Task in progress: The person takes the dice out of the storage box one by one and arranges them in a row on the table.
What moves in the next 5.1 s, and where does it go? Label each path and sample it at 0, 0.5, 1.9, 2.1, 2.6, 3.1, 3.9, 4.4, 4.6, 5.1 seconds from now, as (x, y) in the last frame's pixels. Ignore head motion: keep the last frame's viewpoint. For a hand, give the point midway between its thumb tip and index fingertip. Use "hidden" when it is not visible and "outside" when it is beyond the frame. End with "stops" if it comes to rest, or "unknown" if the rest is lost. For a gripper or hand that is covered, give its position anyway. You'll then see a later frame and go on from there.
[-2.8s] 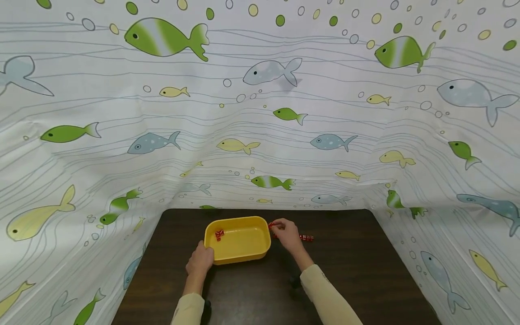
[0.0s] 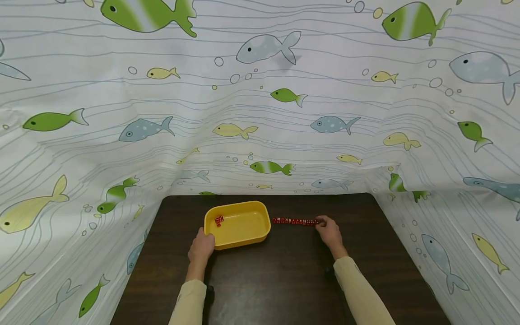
small red die: (219, 225) (219, 225) (219, 225) (219, 225) (219, 226) (220, 227) (224, 228) (228, 228) (234, 226) (246, 225)
right hand: (314, 223) (309, 219) (221, 229) (214, 231) (211, 234) (213, 234) (218, 238) (220, 234) (225, 230) (239, 227)

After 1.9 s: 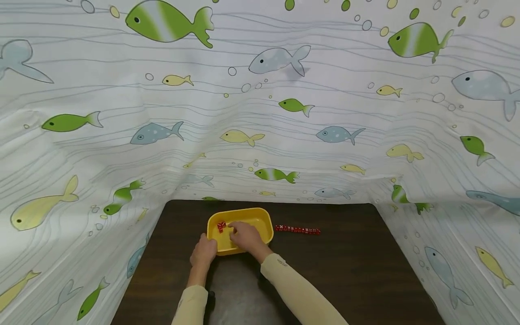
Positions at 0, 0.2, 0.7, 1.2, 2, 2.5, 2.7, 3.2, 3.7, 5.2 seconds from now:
small red die: (220, 230) (220, 230) (221, 231) (223, 232) (226, 234) (231, 234) (237, 232) (249, 231) (263, 228) (333, 216)
right hand: (224, 234) (217, 236) (213, 239) (215, 239) (220, 243) (223, 239) (228, 235) (242, 233) (256, 229) (328, 216)

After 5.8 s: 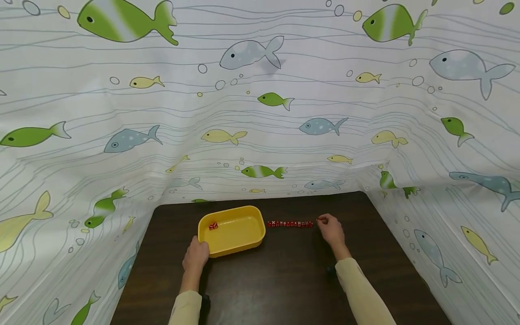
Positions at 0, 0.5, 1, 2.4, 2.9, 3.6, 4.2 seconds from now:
right hand: (316, 222) (313, 225) (312, 226) (270, 212) (222, 233) (211, 239) (212, 237)

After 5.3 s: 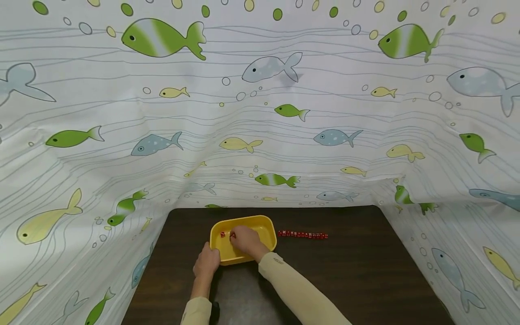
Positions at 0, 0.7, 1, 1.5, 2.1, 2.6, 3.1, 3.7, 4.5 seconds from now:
small red die: (232, 235) (239, 233) (244, 230) (257, 228) (280, 223) (317, 220) (334, 226) (339, 233) (332, 234)
right hand: (226, 242) (233, 238) (238, 235) (252, 230) (277, 224) (314, 222) (333, 228) (335, 236) (328, 234)

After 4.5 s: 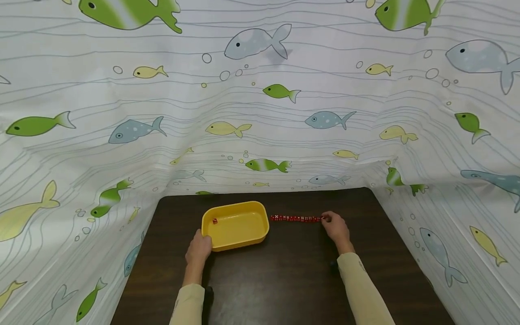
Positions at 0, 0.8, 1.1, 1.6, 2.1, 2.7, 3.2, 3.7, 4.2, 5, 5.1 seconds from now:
small red die: (214, 221) (214, 221) (214, 221) (214, 221) (214, 221) (214, 221) (214, 224) (217, 227) (218, 227) (226, 220) (228, 219)
right hand: (320, 219) (320, 215) (296, 212) (253, 210) (229, 217) (213, 227) (208, 230) (211, 233) (212, 234) (218, 225) (219, 224)

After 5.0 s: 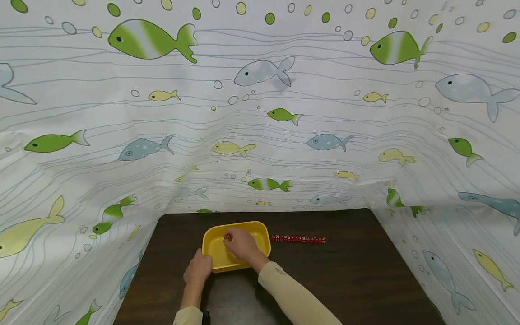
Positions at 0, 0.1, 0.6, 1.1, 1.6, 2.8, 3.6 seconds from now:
small red die: (227, 237) (230, 237) (239, 235) (256, 227) (276, 220) (325, 229) (329, 236)
right hand: (219, 242) (220, 241) (231, 240) (248, 231) (270, 223) (323, 232) (326, 237)

